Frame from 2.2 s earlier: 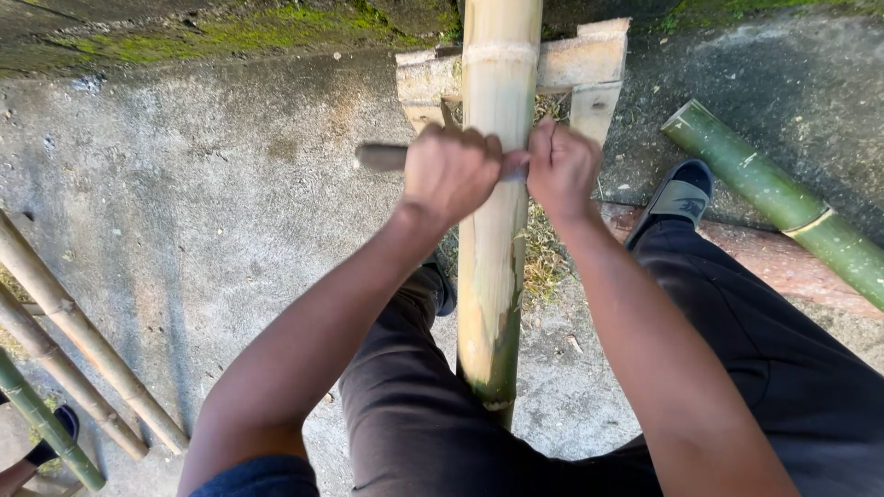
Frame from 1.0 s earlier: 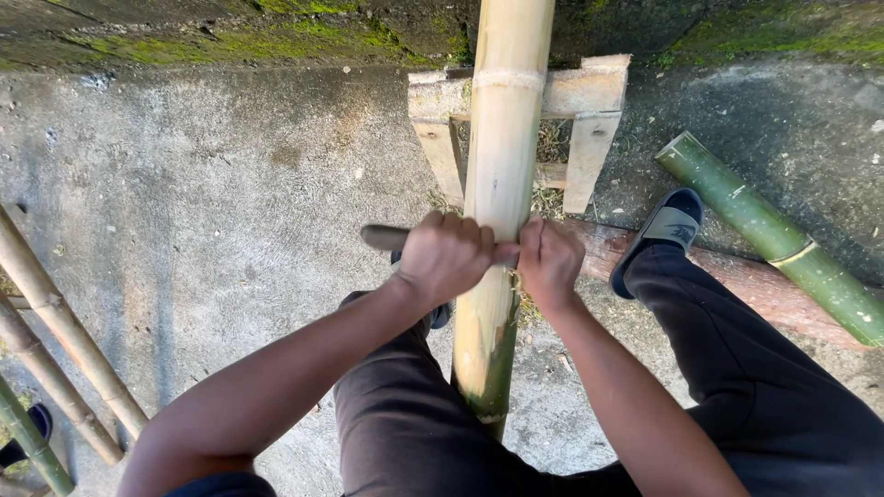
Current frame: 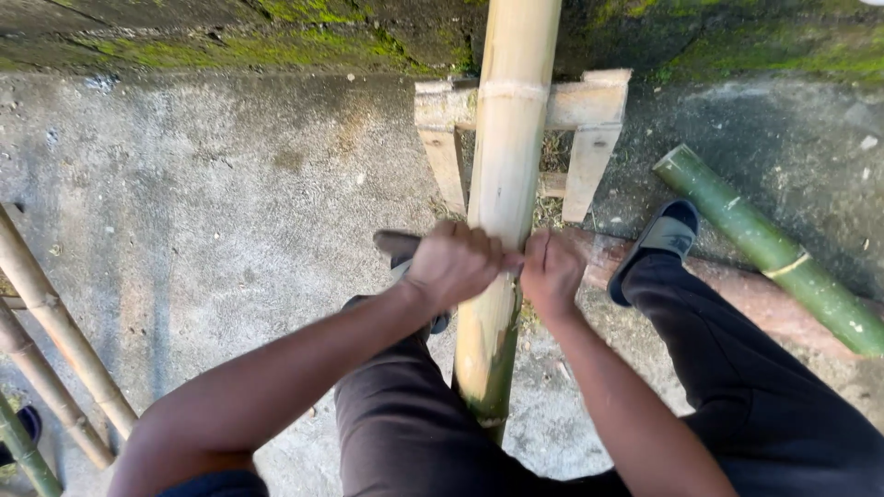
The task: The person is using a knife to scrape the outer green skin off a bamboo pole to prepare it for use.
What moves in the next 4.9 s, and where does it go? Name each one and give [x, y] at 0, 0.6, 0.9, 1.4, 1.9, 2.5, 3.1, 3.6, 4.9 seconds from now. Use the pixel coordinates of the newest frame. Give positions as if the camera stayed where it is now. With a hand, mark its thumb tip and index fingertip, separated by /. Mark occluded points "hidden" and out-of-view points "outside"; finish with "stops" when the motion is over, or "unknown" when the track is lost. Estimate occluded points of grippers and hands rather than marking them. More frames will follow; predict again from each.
wooden-handled knife: [481, 257] [487, 213] [487, 238] [484, 256] [478, 277] [475, 285] [473, 228] [472, 233] [477, 249]
left hand: [513, 251]/[470, 255] [527, 210]/[474, 219] [525, 238]/[474, 247] [520, 251]/[472, 265] [518, 271]/[471, 282] [514, 278]/[465, 293] [515, 232]/[465, 244] [508, 231]/[461, 241] [505, 246]/[462, 250]
right hand: [544, 230]/[532, 253] [550, 169]/[543, 202] [550, 198]/[540, 229] [543, 217]/[537, 246] [533, 229]/[528, 259] [533, 241]/[530, 268] [541, 194]/[532, 229] [541, 193]/[532, 224] [543, 213]/[538, 245]

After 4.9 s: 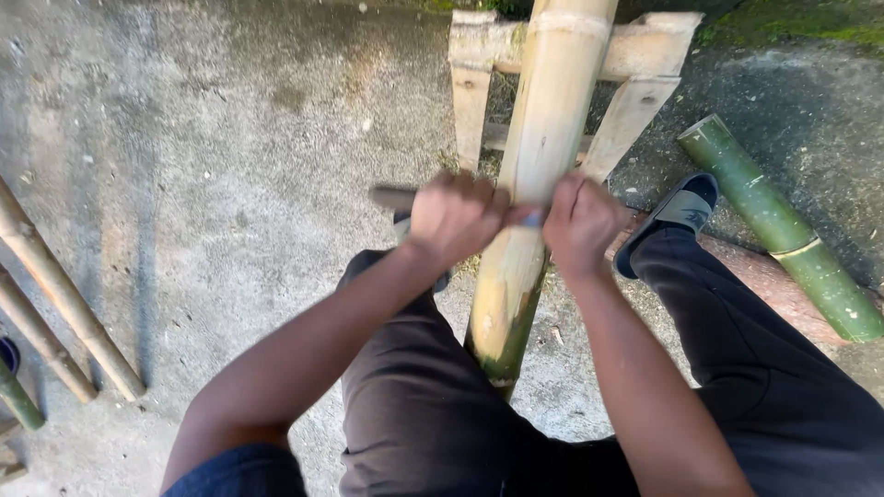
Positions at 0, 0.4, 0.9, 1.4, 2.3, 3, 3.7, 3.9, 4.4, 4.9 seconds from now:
wooden-handled knife: [497, 213] [499, 233] [498, 228] [498, 217] [495, 222] [491, 258] [485, 310] [528, 240] [528, 203] [524, 225]
left hand: [532, 212]/[483, 213] [533, 238]/[475, 242] [531, 228]/[479, 231] [531, 219]/[479, 220] [524, 221]/[478, 223] [510, 262]/[475, 254] [503, 316]/[469, 310] [543, 240]/[516, 249] [541, 195]/[515, 210] [535, 217]/[515, 229]
right hand: [572, 178]/[561, 212] [576, 196]/[565, 225] [577, 189]/[563, 225] [581, 180]/[566, 215] [578, 185]/[569, 223] [560, 226]/[556, 258] [547, 274]/[544, 297] [579, 202]/[587, 228] [583, 175]/[566, 200] [574, 187]/[558, 219]

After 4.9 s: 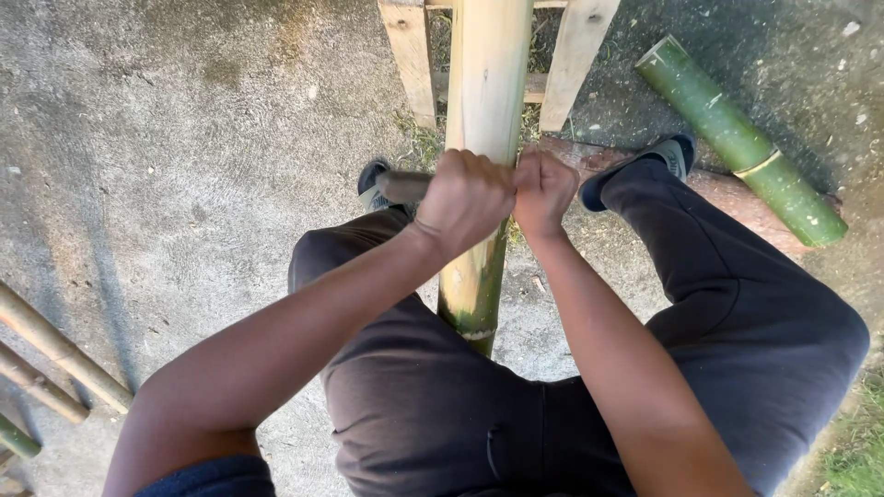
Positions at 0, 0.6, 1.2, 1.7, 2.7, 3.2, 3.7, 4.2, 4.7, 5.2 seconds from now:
wooden-handled knife: [483, 188] [484, 189] [481, 109] [489, 69] [475, 161] [476, 180] [481, 214] [476, 214] [482, 223] [472, 187]
left hand: [493, 177]/[474, 191] [513, 166]/[476, 188] [515, 89]/[474, 112] [529, 49]/[480, 72] [509, 149]/[463, 171] [499, 170]/[472, 187] [496, 204]/[470, 220] [502, 199]/[465, 218] [499, 212]/[468, 226] [501, 166]/[464, 193]
right hand: [529, 144]/[518, 178] [538, 140]/[521, 172] [553, 53]/[542, 99] [549, 14]/[551, 62] [535, 117]/[530, 151] [533, 142]/[525, 174] [528, 174]/[521, 203] [525, 171]/[514, 204] [529, 180]/[524, 213] [523, 142]/[518, 173]

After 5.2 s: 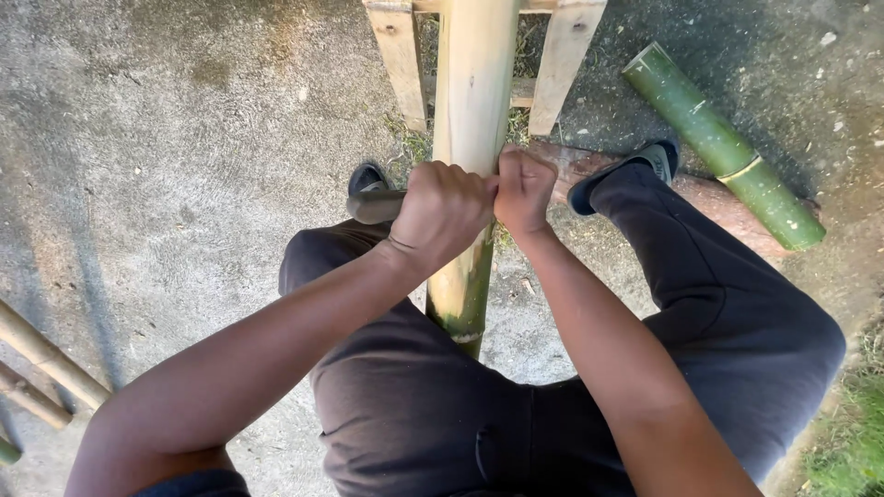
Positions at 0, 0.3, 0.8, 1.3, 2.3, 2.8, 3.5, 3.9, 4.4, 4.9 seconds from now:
wooden-handled knife: [459, 197] [464, 202] [464, 217] [468, 273] [753, 87] [631, 21] [624, 23] [607, 35] [450, 183] outside
thick, partly scraped bamboo pole: [470, 127] [470, 127] [470, 127] [470, 127] [484, 147] [471, 131] [475, 124] [489, 142] stops
left hand: [487, 179]/[450, 206] [492, 180]/[456, 204] [495, 206]/[458, 227] [498, 258]/[462, 278] [512, 258]/[421, 183] [478, 270]/[456, 199] [522, 159]/[469, 84] [550, 338]/[552, 334] [485, 168]/[441, 178] outside
right hand: [510, 151]/[506, 183] [513, 157]/[513, 190] [514, 171]/[507, 207] [512, 226]/[507, 259] [732, 147]/[681, 186] [635, 84]/[613, 129] [622, 69]/[604, 104] [617, 94]/[613, 121] [485, 183]/[503, 183] outside

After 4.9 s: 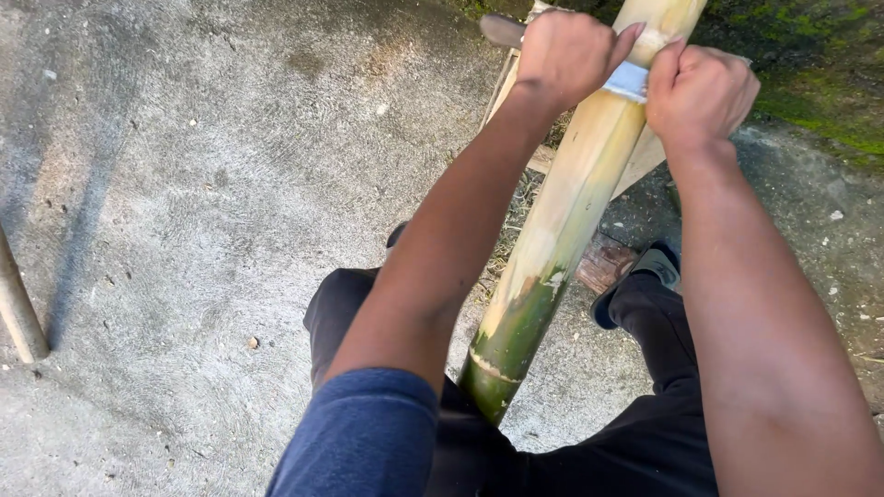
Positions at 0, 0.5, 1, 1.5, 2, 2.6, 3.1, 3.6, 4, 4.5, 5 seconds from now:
wooden-handled knife: [610, 73] [612, 79] [609, 86] [609, 95] [600, 113] [578, 164] [562, 207] [526, 288] [588, 143] [585, 156] [579, 169]
left hand: [638, 31]/[588, 66] [628, 34]/[586, 75] [626, 42]/[587, 77] [622, 54]/[584, 89] [615, 76]/[578, 109] [592, 131]/[552, 163] [574, 178]/[534, 204] [536, 264]/[504, 280] [600, 108]/[563, 138] [596, 120]/[559, 151] [589, 133]/[553, 163]
right hand: [682, 47]/[668, 87] [679, 58]/[672, 91] [680, 64]/[670, 99] [678, 75]/[668, 107] [668, 96]/[661, 128] [638, 147]/[636, 178] [619, 185]/[619, 215] [574, 270]/[579, 296] [647, 120]/[647, 159] [647, 134]/[645, 162] [640, 146]/[638, 178]

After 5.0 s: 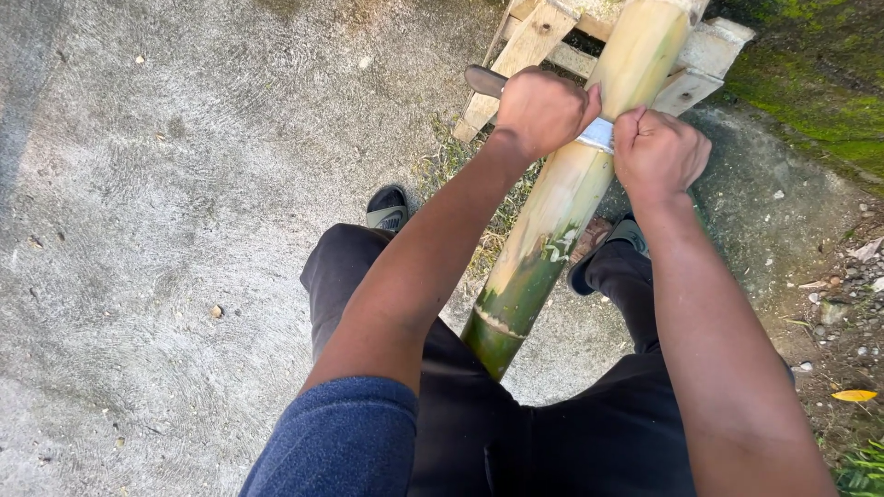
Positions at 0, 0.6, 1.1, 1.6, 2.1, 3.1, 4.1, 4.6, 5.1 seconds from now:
wooden-handled knife: [583, 127] [562, 178] [535, 240] [507, 303] [545, 200] [507, 295] [542, 215] [535, 238] [526, 273]
left hand: [599, 90]/[558, 120] [576, 146]/[537, 173] [545, 216]/[508, 237] [516, 279]/[488, 294] [556, 168]/[519, 192] [516, 272]/[485, 288] [546, 189]/[520, 212] [541, 212]/[515, 232] [531, 249]/[509, 267]
right hand: [641, 108]/[635, 140] [617, 159]/[614, 197] [582, 228]/[586, 253] [551, 288]/[555, 310] [591, 183]/[595, 211] [548, 282]/[553, 305] [588, 195]/[592, 223] [582, 219]/[586, 244] [570, 256]/[576, 278]

